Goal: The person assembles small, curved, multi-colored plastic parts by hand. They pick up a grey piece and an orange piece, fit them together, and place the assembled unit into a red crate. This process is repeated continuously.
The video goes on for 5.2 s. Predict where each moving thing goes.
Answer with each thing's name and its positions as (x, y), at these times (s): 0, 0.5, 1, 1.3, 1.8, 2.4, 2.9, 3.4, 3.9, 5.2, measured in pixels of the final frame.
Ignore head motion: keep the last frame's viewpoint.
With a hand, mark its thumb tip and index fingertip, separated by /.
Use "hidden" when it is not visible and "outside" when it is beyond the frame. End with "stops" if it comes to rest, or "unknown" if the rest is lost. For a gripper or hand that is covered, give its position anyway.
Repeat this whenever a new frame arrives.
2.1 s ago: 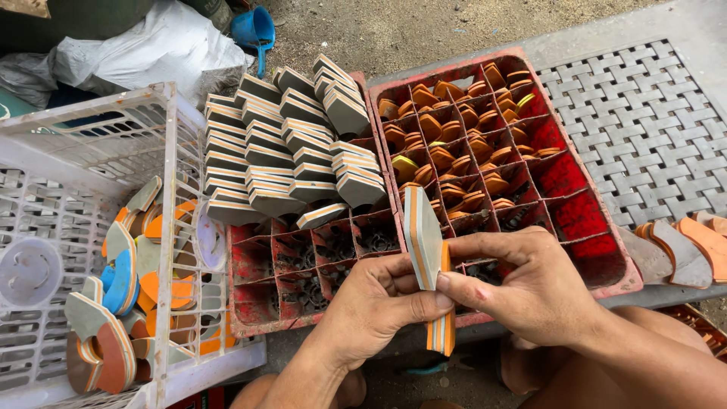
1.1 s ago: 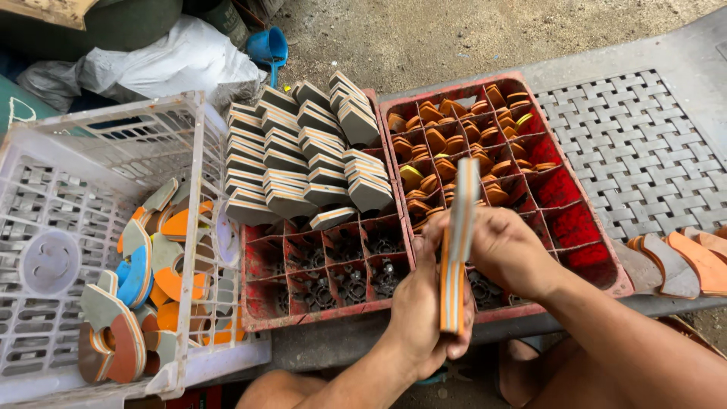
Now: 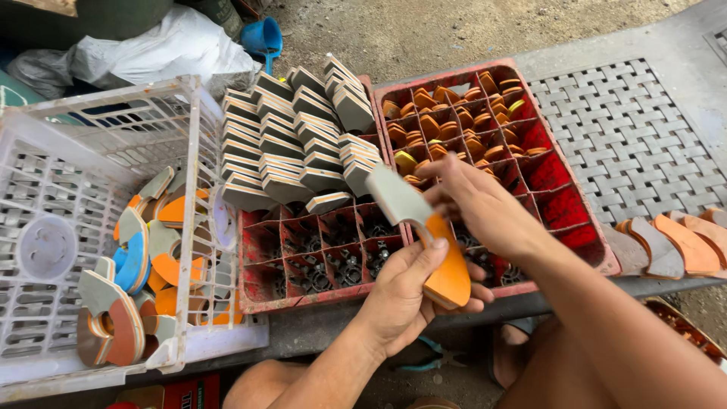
grey and orange layered curved assembly: (425, 231) (403, 217) (381, 241) (383, 242) (383, 234) (447, 203) (452, 205) (454, 198) (491, 280) (164, 161)
left hand: (434, 239)/(464, 250) (411, 220)/(443, 227) (398, 220)/(429, 278) (403, 221)/(434, 276) (407, 223)/(441, 258) (463, 266)/(441, 217) (467, 279)/(441, 263) (457, 265)/(448, 236) (456, 256)/(501, 286) (269, 232)/(259, 215)
right hand: (446, 166)/(424, 178) (440, 296)/(422, 209) (430, 320)/(407, 242) (431, 323)/(409, 248) (420, 305)/(411, 230) (443, 229)/(457, 227) (461, 223)/(478, 221) (451, 222)/(465, 223) (514, 259)/(489, 245) (552, 147)/(556, 141)

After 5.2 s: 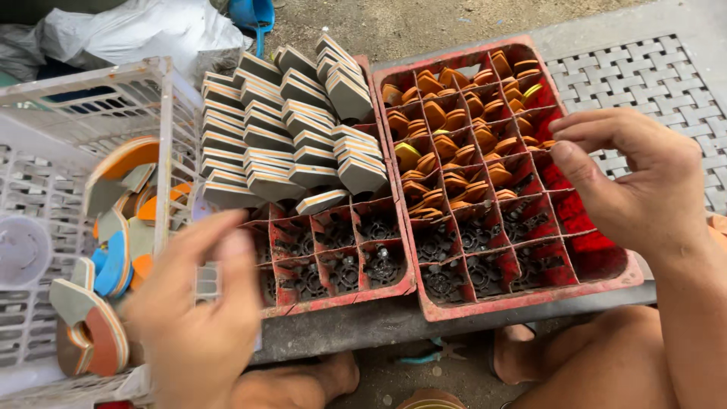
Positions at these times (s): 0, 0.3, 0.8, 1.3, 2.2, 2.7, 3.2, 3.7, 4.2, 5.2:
grey curved piece with striped edge: hidden hidden hidden hidden hidden (334, 171) (422, 241) (393, 211) (381, 202) (393, 206)
left hand: (237, 254)/(226, 233) (287, 216)/(271, 211) (279, 196)/(250, 210) (247, 193)/(217, 212) (379, 166)/(342, 196) (360, 167)/(326, 181) (393, 254)/(391, 246) (395, 234)/(392, 219) (379, 222)/(378, 212) (399, 224)/(410, 207)
right hand: (563, 145)/(568, 137) (534, 167)/(535, 159) (525, 182)/(528, 171) (516, 193)/(518, 184) (485, 225)/(492, 211) (471, 220)/(471, 196) (431, 273)/(420, 231) (505, 175)/(506, 164) (500, 182)/(505, 172) (489, 187)/(489, 181)

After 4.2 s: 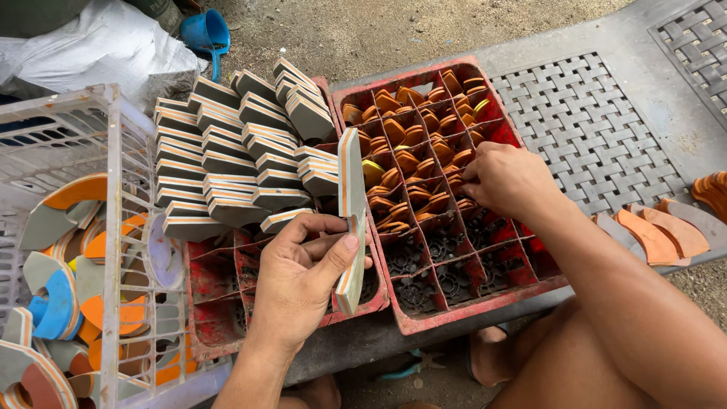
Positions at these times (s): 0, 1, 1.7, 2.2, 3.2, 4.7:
grey curved piece with striped edge: (352, 218) (364, 221) (437, 202) (455, 192) (433, 217) (424, 220)
thin orange curved piece: hidden (453, 216) (398, 253) (396, 242) (396, 253) (402, 258)
left hand: (351, 238)/(349, 228) (371, 239)/(381, 221) (367, 251)/(370, 253) (397, 263)/(389, 236) (415, 274)/(398, 253) (413, 271)/(403, 256)
right hand: (465, 189)/(468, 179) (454, 196)/(454, 190) (428, 238)/(412, 227) (444, 225)/(423, 208) (418, 244)/(412, 227) (413, 250)/(410, 237)

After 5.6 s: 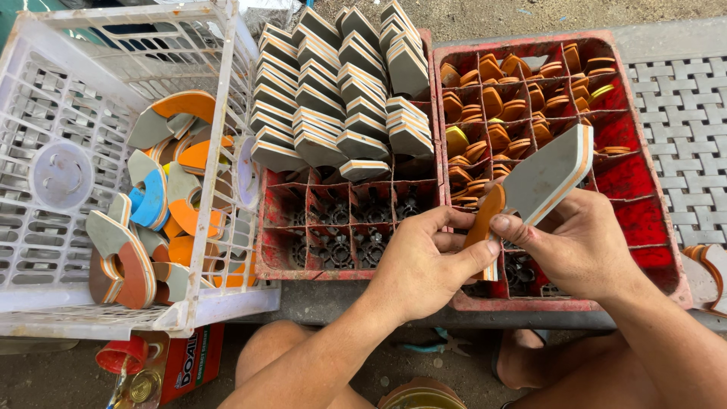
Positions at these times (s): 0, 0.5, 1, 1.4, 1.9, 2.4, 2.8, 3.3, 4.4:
grey curved piece with striped edge: (525, 199) (520, 204) (543, 163) (550, 175) (527, 189) (522, 189) (509, 182) (513, 185) (511, 218)
thin orange curved piece: (484, 225) (482, 223) (502, 213) (525, 222) (534, 234) (513, 231) (498, 229) (481, 227) (488, 228)
left hand: (493, 245)/(478, 224) (494, 244)/(486, 221) (492, 241)/(488, 227) (515, 273)/(496, 232) (513, 295)/(498, 231) (508, 281)/(483, 245) (504, 270)/(465, 208) (482, 247)/(476, 252) (503, 258)/(504, 245)
right hand: (498, 223)/(499, 195) (492, 222)/(495, 201) (529, 207)/(510, 184) (548, 202)/(509, 196) (543, 224)/(498, 217) (539, 218)/(491, 217) (532, 195)/(506, 195) (532, 199)/(509, 199) (489, 233)/(481, 215)

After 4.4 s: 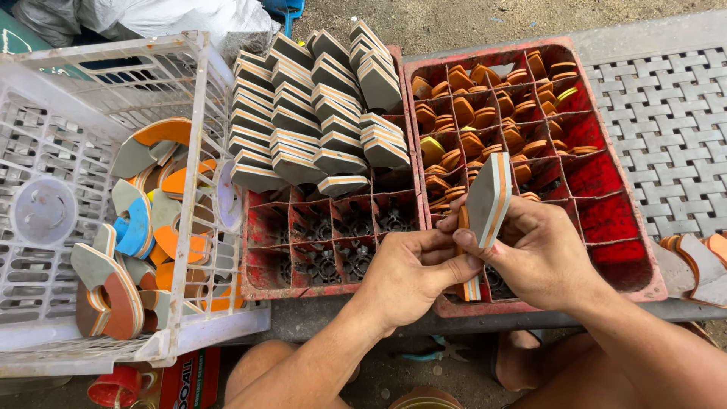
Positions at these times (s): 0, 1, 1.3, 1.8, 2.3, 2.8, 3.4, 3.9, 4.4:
grey curved piece with striped edge: (483, 222) (457, 249) (404, 207) (378, 185) (380, 188) (405, 190) (442, 204) (447, 208) (457, 216)
thin orange curved piece: (462, 233) hidden hidden hidden hidden hidden (436, 265) (439, 273) (447, 245)
thin orange curved piece: hidden hidden hidden hidden hidden (542, 205) (493, 252) (473, 254) (466, 254)
left hand: (478, 261)/(479, 248) (456, 280)/(468, 265) (416, 242)/(422, 219) (390, 212)/(402, 200) (394, 217)/(406, 208) (411, 220)/(427, 211) (442, 244)/(448, 218) (447, 247)/(451, 217) (458, 251)/(457, 220)
right hand: (463, 238)/(455, 221) (505, 216)/(492, 191) (561, 180)/(559, 167) (529, 174)/(527, 165) (537, 167)/(535, 160) (538, 185)/(531, 146) (501, 231)/(484, 202) (480, 239)/(477, 209) (472, 239)/(471, 213)

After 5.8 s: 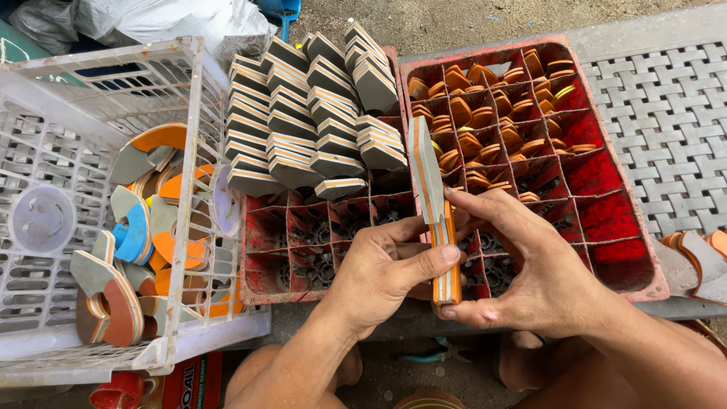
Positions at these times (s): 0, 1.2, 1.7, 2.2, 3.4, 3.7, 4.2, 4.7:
grey curved piece with striped edge: (434, 209) (456, 215) (469, 192) (479, 197) (493, 193) (513, 231) (496, 286) (371, 189)
thin orange curved piece: (435, 244) hidden hidden hidden (454, 239) (458, 271) (463, 317) hidden
thin orange curved piece: (453, 252) (456, 261) (460, 244) (462, 248) (478, 240) (481, 288) (477, 324) (346, 248)
left hand: (450, 251)/(460, 221) (450, 283)/(448, 270) (476, 286)/(451, 231) (480, 298)/(463, 251) (476, 269)/(451, 278) (451, 256)/(467, 265) (464, 254)/(490, 268) (309, 221)/(354, 231)
right hand: (449, 317)/(444, 189) (466, 247)/(461, 230) (470, 221)/(486, 214) (489, 229)/(512, 217) (497, 217)/(484, 185) (514, 249)/(491, 218) (530, 271)/(473, 277) (495, 178)/(471, 180)

